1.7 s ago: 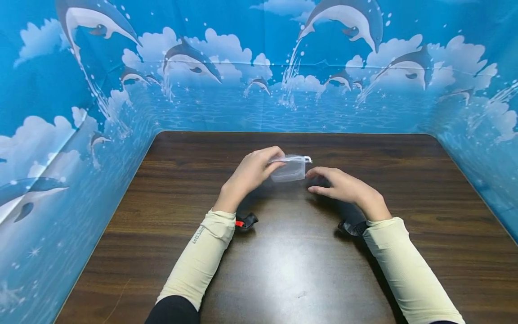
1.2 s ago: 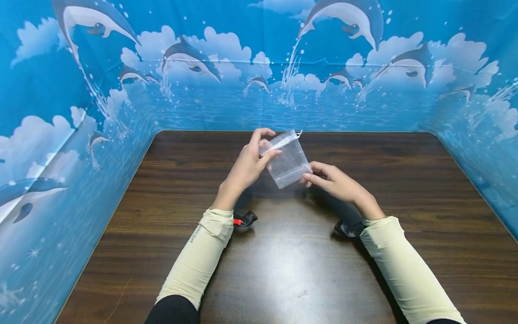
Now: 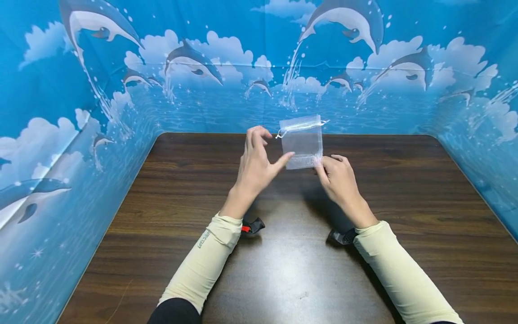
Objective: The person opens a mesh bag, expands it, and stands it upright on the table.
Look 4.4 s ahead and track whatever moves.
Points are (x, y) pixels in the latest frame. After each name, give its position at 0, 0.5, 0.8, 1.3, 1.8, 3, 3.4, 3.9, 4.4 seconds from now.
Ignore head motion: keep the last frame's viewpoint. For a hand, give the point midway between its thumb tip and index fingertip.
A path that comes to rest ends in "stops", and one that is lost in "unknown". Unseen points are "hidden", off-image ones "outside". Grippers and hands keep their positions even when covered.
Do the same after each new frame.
white mesh drawstring bag: (302, 142) (310, 136) (307, 137) (304, 140) (307, 140) (285, 163) (287, 168) (296, 157) (303, 144)
left hand: (278, 145) (284, 159) (284, 159) (278, 162) (282, 162) (274, 150) (276, 152) (278, 146) (292, 169)
right hand: (310, 167) (309, 164) (312, 161) (319, 160) (322, 159) (311, 173) (309, 178) (298, 176) (304, 170)

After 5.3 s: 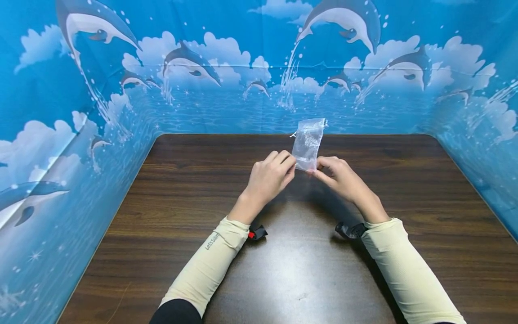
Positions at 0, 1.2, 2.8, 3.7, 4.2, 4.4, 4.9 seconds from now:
white mesh drawstring bag: (308, 144) (297, 148) (307, 144) (294, 161) (290, 165) (291, 168) (293, 171)

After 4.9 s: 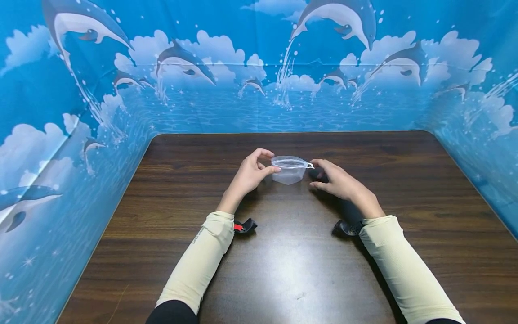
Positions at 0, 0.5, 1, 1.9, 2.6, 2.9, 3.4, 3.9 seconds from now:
white mesh drawstring bag: (289, 170) (287, 163) (287, 154) (291, 144) (292, 148) (291, 148) (289, 154) (277, 161)
left hand: (271, 162) (267, 152) (262, 145) (286, 165) (283, 167) (285, 170) (270, 143) (267, 154)
right hand: (304, 174) (294, 182) (294, 171) (301, 162) (304, 165) (302, 162) (301, 165) (295, 171)

